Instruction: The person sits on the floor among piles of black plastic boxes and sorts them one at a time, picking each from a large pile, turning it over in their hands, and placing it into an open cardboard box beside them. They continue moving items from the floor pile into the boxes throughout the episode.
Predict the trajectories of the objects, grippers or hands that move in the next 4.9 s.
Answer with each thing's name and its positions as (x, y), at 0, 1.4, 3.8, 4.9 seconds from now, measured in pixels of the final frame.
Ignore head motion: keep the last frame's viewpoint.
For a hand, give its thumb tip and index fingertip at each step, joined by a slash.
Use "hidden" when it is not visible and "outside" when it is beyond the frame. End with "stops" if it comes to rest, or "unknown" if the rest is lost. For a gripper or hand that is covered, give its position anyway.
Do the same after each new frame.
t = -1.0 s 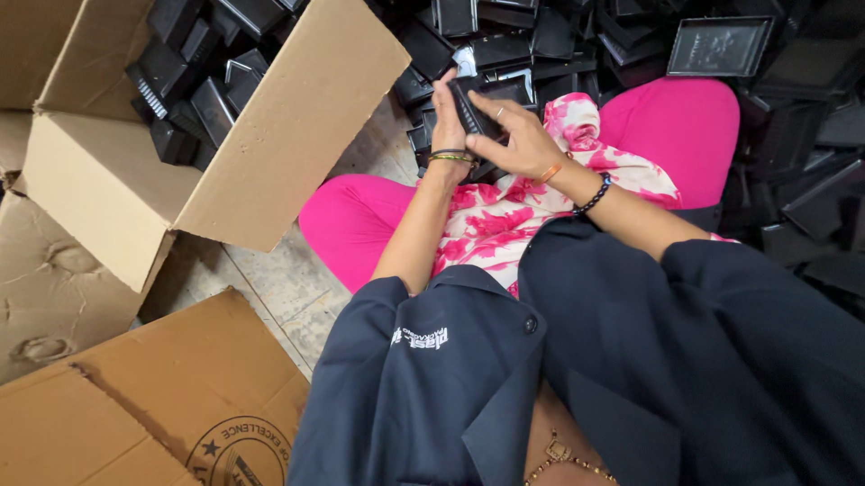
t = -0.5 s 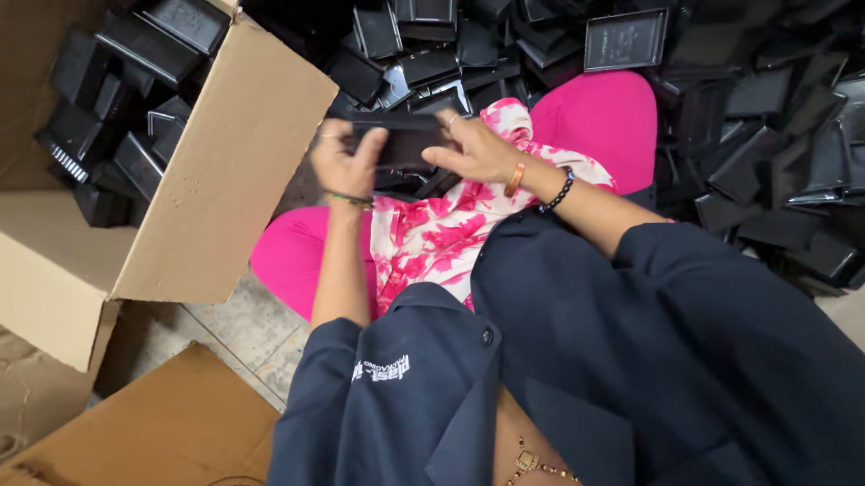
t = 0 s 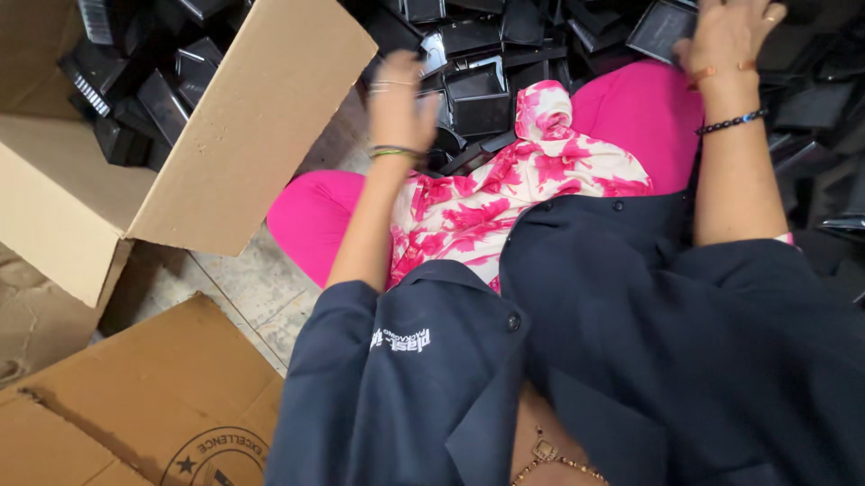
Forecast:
black plastic box: (665, 32) (451, 101) hidden hidden
left hand: (431, 96)/(422, 67) (417, 82)/(440, 71) (399, 84)/(377, 78) (390, 98)/(374, 86)
right hand: (684, 44)/(706, 16) (456, 148)/(459, 97) (515, 5)/outside (623, 2)/outside

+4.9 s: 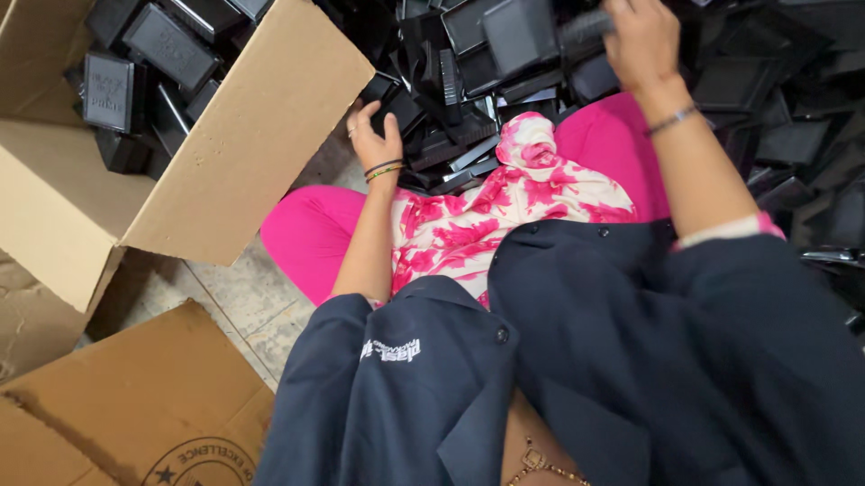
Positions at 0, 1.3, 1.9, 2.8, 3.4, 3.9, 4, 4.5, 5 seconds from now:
black plastic box base: (388, 103) (422, 129) (429, 148) hidden hidden hidden hidden hidden hidden
ribbed black plastic box lid: (589, 30) (432, 111) (434, 136) hidden hidden hidden hidden hidden hidden
black plastic box half: hidden hidden hidden (527, 43) (479, 60) hidden hidden hidden hidden
black plastic box base: hidden hidden hidden hidden (491, 110) (432, 113) (430, 117) (417, 125) (324, 117)
ribbed black plastic box lid: hidden hidden hidden hidden (539, 21) (459, 72) (444, 81) (424, 116) (312, 99)
left hand: (389, 113)/(375, 101) (381, 91)/(418, 73) (407, 104)/(402, 112) (455, 62)/(455, 40) (496, 100)/(459, 101) (375, 76)/(416, 56) (383, 78)/(427, 60) (380, 87)/(428, 86) (294, 107)/(287, 114)
right hand: (618, 30)/(608, 10) (431, 131)/(436, 94) (443, 154)/(444, 135) (522, 52)/(545, 6) (503, 53)/outside (468, 98)/(471, 60) (449, 106)/(451, 69) (437, 164)/(440, 111) (461, 110)/(463, 92)

